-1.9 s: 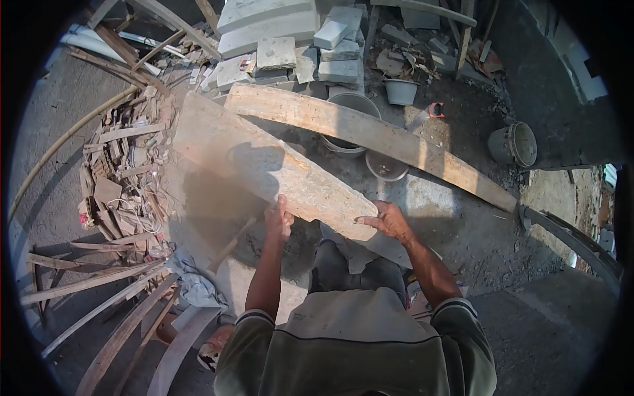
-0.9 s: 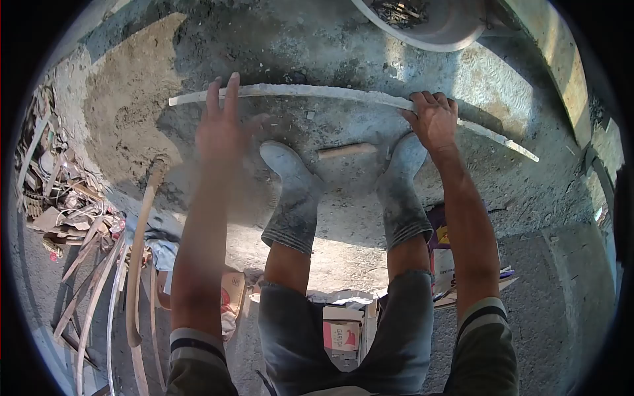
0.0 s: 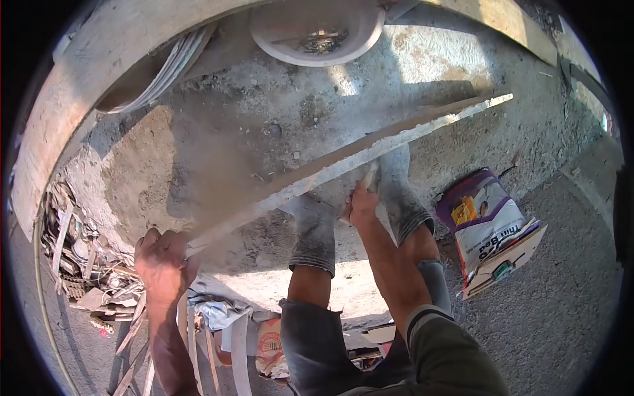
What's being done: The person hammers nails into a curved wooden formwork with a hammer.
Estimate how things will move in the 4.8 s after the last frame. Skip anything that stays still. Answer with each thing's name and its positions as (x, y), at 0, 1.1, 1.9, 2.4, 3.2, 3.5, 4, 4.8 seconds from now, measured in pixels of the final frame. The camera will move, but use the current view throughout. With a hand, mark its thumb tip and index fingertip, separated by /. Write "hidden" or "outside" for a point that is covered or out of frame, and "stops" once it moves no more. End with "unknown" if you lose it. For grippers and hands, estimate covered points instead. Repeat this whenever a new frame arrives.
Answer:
claw hammer with wooden handle: (365, 184) (590, 214) hidden hidden (595, 171) (581, 156) (610, 192) hidden
right hand: (357, 180)/(356, 188) (584, 240)/(567, 237) unknown

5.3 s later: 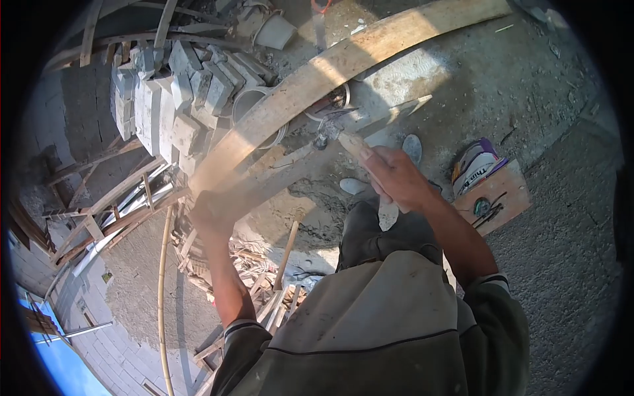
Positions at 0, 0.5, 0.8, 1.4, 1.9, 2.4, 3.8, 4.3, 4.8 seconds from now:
shorter tapered wooden board: (307, 160) (383, 107) (380, 91) (344, 88) (330, 106) (321, 133) (355, 143) (362, 150) (367, 150)
long curved wooden formwork board: (322, 77) (322, 77) (322, 77) (322, 77) (322, 77) (322, 77) (273, 112) (262, 118) (258, 120)
claw hammer with wooden handle: (353, 147) (448, 97) (417, 103) (414, 110) (439, 116) (485, 122) stops
left hand: (241, 198)/(227, 200) (239, 207)/(222, 208) (233, 201)/(218, 201) (223, 191)/(206, 194) (207, 194)/(196, 202) (210, 231)/(207, 233) (323, 176)/(319, 173) (333, 181)/(327, 176) (336, 184)/(329, 179)
right hand: (365, 152)/(369, 172) (441, 102)/(435, 112) (421, 103)/(419, 115) (423, 100)/(423, 111) (429, 109)/(431, 122) (385, 142)/(383, 157) (332, 72)/(348, 58) (346, 71)/(329, 63) (337, 76)/(321, 71)

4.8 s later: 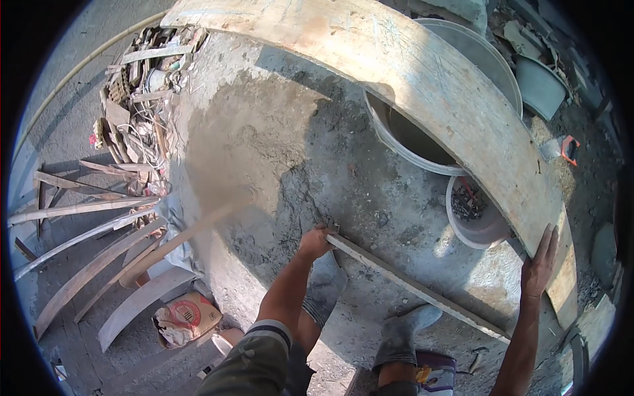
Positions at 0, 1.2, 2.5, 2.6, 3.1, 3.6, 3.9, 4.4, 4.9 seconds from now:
shorter tapered wooden board: (416, 288) (421, 289) hidden hidden hidden (437, 267) stops
long curved wooden formwork board: (431, 84) (407, 75) (395, 240) (404, 255) (110, 281) hidden hidden hidden hidden
left hand: (333, 250)/(335, 232) (328, 245)/(332, 236) (282, 188)/(293, 173) (278, 197)/(295, 187) (252, 321)/(259, 299) unknown
right hand: (538, 246)/(550, 225) (514, 261)/(538, 233) (509, 268)/(518, 270) (498, 289)/(516, 283) (271, 323)/(290, 290) unknown

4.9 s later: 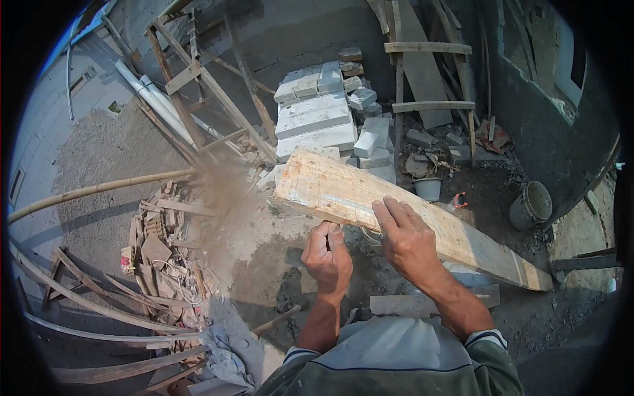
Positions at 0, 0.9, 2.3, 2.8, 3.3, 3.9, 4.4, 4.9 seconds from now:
long curved wooden formwork board: (421, 226) (482, 255) (519, 275) (460, 303) (461, 291) (475, 274) (503, 272) (508, 272)
claw hammer with wooden handle: (493, 338) (493, 338) (493, 338) hidden hidden (478, 320) (466, 248) (480, 248)
left hand: (334, 228)/(332, 223) (267, 198)/(254, 171) (454, 238)/(442, 240) (432, 248)/(420, 254) (433, 236)/(421, 242) (413, 234)/(416, 247) (437, 232)/(444, 243) (441, 230)/(449, 241)
right hand: (388, 232)/(380, 205) (430, 237)/(435, 226) (534, 297)/(527, 291) (483, 333)/(487, 333) (485, 330)/(485, 335) (476, 313)/(478, 317) (463, 255)/(473, 249) (476, 256)/(485, 249)

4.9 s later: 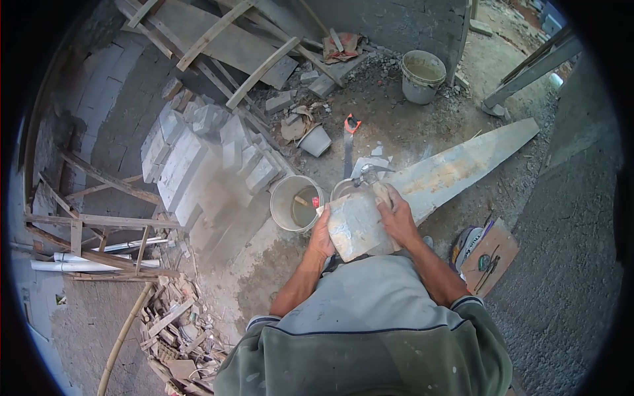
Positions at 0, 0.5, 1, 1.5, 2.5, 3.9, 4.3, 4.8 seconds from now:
long curved wooden formwork board: (431, 181) (430, 183) (428, 183) (425, 185) (416, 191) (392, 196) (391, 197) (399, 197)
claw hammer with wooden handle: (378, 188) (389, 183) (367, 203) (372, 190) (416, 194) (410, 193) (416, 184) (415, 200)
left hand: (326, 203)/(346, 201) (327, 204)/(348, 202) (326, 200)/(348, 200) (331, 208)/(345, 205) (366, 235)/(379, 228) (366, 238)/(374, 231) (367, 236)/(375, 228) (368, 243)/(375, 235)
right hand: (380, 199)/(386, 181) (385, 191)/(391, 174) (371, 214)/(373, 197) (373, 203)/(380, 189) (409, 209)/(415, 210) (397, 206)/(406, 205) (402, 197)/(410, 193) (406, 217)/(413, 208)

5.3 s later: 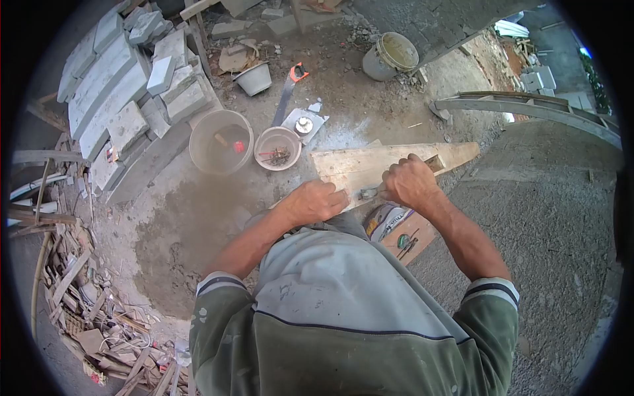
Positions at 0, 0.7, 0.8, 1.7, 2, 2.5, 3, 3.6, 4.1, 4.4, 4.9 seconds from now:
long curved wooden formwork board: (386, 165) (393, 161) (394, 162) (395, 162) (395, 160) (393, 162) (398, 162) (402, 165) (396, 164) (398, 164) (401, 156)
claw hammer with wooden handle: (396, 180) (404, 185) (404, 189) (406, 187) (404, 187) (404, 184) (401, 189) (410, 196) (404, 196) (408, 186) (400, 176)
left hand: (334, 207)/(344, 200) (336, 194)/(345, 186) (338, 189)/(348, 178) (339, 191)/(347, 182) (339, 194)/(344, 184) (337, 192)/(345, 183) (338, 191)/(347, 183) (342, 189)/(351, 182) (342, 196)/(352, 187) (346, 194)/(354, 186) (342, 191)/(349, 183)
right hand: (388, 187)/(396, 188) (393, 192)/(399, 190) (386, 202)/(399, 196) (391, 195)/(402, 190) (391, 192)/(401, 189) (392, 189)/(398, 189) (388, 196)/(397, 191) (395, 199)/(408, 199) (391, 203)/(402, 203) (400, 189)/(406, 187) (391, 184)/(410, 178)

